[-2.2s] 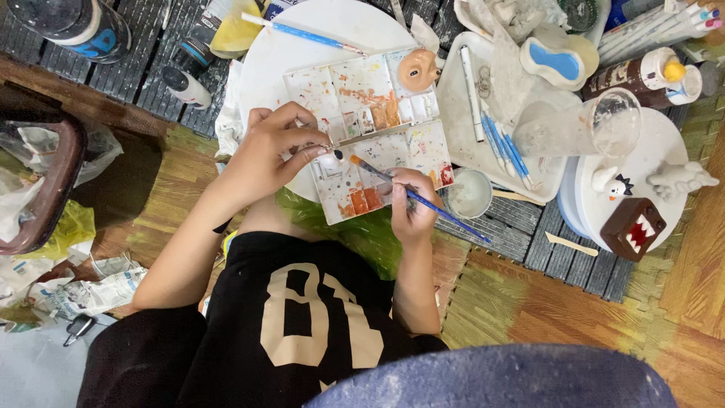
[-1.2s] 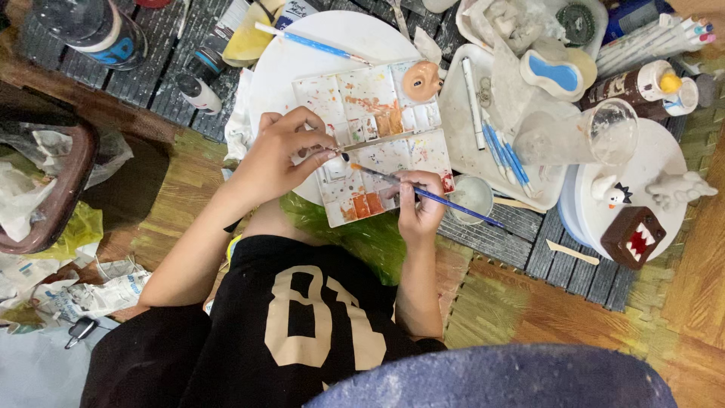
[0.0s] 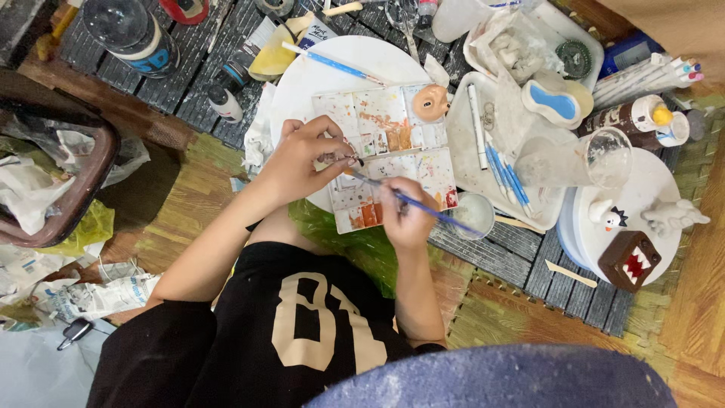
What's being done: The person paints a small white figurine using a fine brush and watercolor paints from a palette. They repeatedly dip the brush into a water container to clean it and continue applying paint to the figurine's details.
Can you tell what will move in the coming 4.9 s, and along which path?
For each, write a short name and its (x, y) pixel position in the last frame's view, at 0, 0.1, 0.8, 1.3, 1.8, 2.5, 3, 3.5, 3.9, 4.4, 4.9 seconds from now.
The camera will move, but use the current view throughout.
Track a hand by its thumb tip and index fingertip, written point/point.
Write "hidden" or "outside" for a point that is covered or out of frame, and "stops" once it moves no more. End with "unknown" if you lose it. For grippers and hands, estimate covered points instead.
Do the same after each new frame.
dark blue flat paintbrush: (410, 202) (430, 195) (428, 187) (434, 187) (428, 192) (439, 193) (433, 194) (430, 189) (438, 191) (425, 190) (425, 203)
right hand: (387, 185)/(391, 183) (404, 176)/(406, 177) (408, 174)/(410, 176) (414, 175)/(413, 176) (411, 180)/(410, 180) (418, 180)/(416, 181) (408, 179)/(409, 183) (408, 175)/(409, 179) (414, 173)/(414, 177) (408, 179)/(409, 179) (414, 191)/(410, 190)

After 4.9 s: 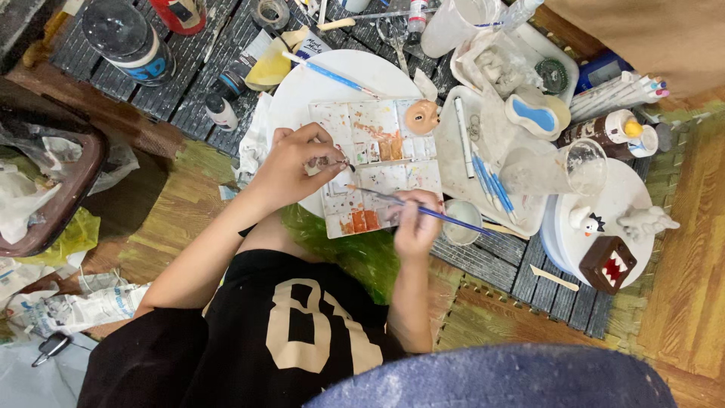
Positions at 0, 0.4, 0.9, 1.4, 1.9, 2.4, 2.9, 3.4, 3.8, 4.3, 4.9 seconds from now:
dark blue flat paintbrush: (419, 210) (436, 209) (426, 202) (416, 207) (444, 196) (402, 158) (419, 150) (428, 134) stops
small white figurine with key ring: (343, 175) (343, 176) (343, 176) (345, 175) (345, 175) (351, 178) (358, 175) (366, 162) (367, 157) (376, 169) (372, 168)
left hand: (340, 170)/(341, 166) (339, 175)/(340, 169) (340, 172)/(340, 167) (340, 174)/(343, 167) (341, 173)/(346, 166) (348, 179)/(352, 169) (348, 175)/(353, 164) (327, 153)/(332, 117) (347, 169)/(350, 137) (375, 165)/(379, 138) (368, 164)/(372, 147)
right hand: (408, 199)/(404, 198) (421, 195)/(421, 194) (413, 190)/(410, 191) (405, 195)/(405, 195) (440, 189)/(436, 184) (364, 172)/(394, 165) (374, 158)/(406, 163) (379, 144)/(414, 151) stops

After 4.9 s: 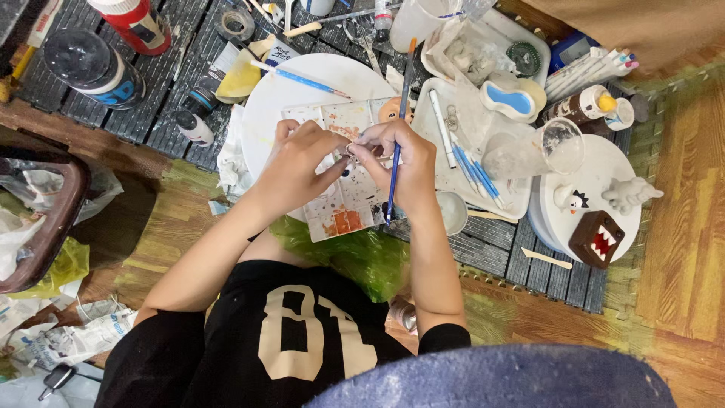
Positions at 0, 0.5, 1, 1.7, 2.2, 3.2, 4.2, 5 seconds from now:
dark blue flat paintbrush: (400, 131) (406, 154) (408, 210) (401, 199) (409, 198) (391, 216) (365, 233) (382, 222)
small white figurine with key ring: (348, 169) (343, 179) (327, 182) (323, 178) (320, 180) (316, 183) (311, 183) (309, 183)
left hand: (345, 166)/(346, 149) (343, 177)/(344, 163) (322, 186)/(321, 174) (318, 180)/(318, 165) (315, 179)/(315, 165) (311, 175)/(310, 162) (308, 170)/(305, 158) (305, 169)/(301, 155)
right hand: (354, 147)/(385, 149) (366, 152)/(393, 163) (404, 205)/(409, 199) (397, 190)/(392, 193) (406, 189)/(399, 190) (383, 207)/(383, 205) (357, 224)/(359, 220) (373, 207)/(369, 206)

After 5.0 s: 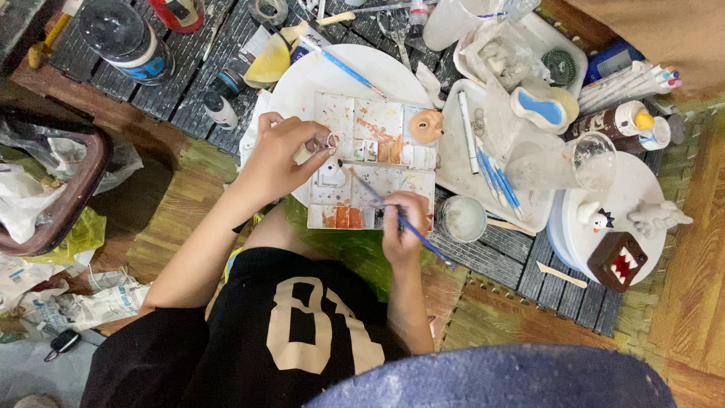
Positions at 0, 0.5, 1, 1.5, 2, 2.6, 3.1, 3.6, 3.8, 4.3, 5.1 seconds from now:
dark blue flat paintbrush: (400, 218) (397, 219) (457, 214) (493, 136) (692, 152) outside outside (722, 189) (719, 208) (706, 204) (706, 208)
small white figurine with key ring: (332, 171) (328, 169) (326, 152) (426, 147) (590, 142) (667, 110) (663, 113) (636, 97) (632, 92) (631, 94) (619, 98)
left hand: (329, 156)/(327, 141) (324, 156)/(321, 144) (323, 148)/(321, 134) (426, 136)/(433, 121) (595, 142)/(611, 122) (685, 92)/(713, 75) (682, 93)/(688, 88) (674, 76)/(679, 71) (674, 72)/(675, 66) (668, 75)/(671, 69) (666, 72)/(668, 68)
right hand: (392, 201)/(389, 200) (388, 205)/(386, 204) (447, 203)/(448, 199) (448, 131)/(487, 136) (630, 121)/(678, 149) (722, 85)/outside (706, 99)/outside (703, 164)/(711, 184) (697, 185)/(705, 202) (681, 184)/(692, 199) (680, 188)/(689, 205)

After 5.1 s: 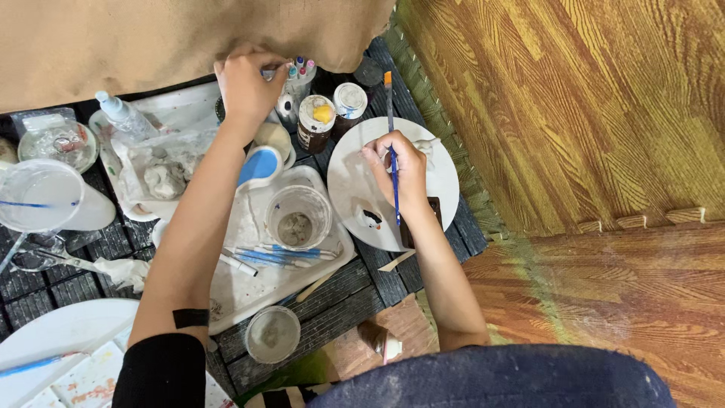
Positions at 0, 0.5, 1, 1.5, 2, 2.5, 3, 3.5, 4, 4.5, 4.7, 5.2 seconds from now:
dark blue flat paintbrush: (392, 147) (391, 147) (390, 154) (380, 163) (220, 178) (35, 177) outside (8, 200) outside stops
left hand: (287, 69)/(286, 65) (284, 71)/(286, 66) (287, 87)/(289, 54) (179, 161)/(174, 153) (3, 383)/outside outside outside outside outside outside outside outside
right hand: (365, 149)/(382, 155) (363, 151)/(380, 156) (363, 155)/(379, 159) (390, 151)/(382, 144) (210, 177)/(210, 171) (21, 184)/(29, 176) outside/(3, 178) outside/(10, 187) (32, 266)/outside outside outside outside

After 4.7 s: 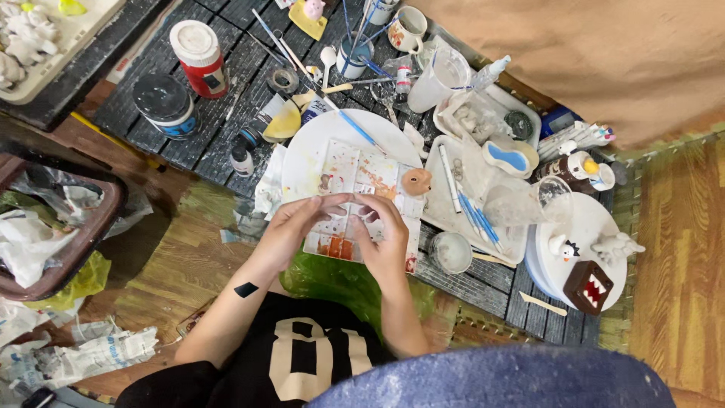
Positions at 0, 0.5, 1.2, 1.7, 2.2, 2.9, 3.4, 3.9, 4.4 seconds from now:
white paint palette: (365, 205) (365, 205) (365, 205) (365, 205) (365, 205) (365, 205) (365, 205) (353, 191) (339, 188)
round white turntable: (352, 178) (352, 178) (352, 178) (352, 178) (352, 178) (352, 178) (355, 169) (373, 171) (364, 171)
thin light blue paintbrush: (356, 127) (356, 127) (356, 127) (356, 127) (356, 127) (356, 127) (356, 127) (424, 141) (419, 152)
peach clay face: (416, 181) (416, 181) (416, 181) (416, 181) (416, 181) (416, 181) (416, 181) (415, 217) (392, 222)
left hand: (314, 199)/(341, 199) (336, 225)/(355, 223) (357, 240)/(369, 233) (276, 190)/(270, 180) (276, 183)/(278, 168) (274, 196)/(279, 173) (273, 186)/(276, 160) (265, 184)/(274, 177) (280, 196)/(285, 183)
right hand: (352, 218)/(358, 197) (356, 226)/(364, 218) (367, 234)/(366, 225) (395, 213)/(394, 204) (407, 217)/(412, 205) (435, 186)/(448, 173) (467, 231)/(474, 224) (460, 244)/(462, 235) (422, 227)/(421, 214)

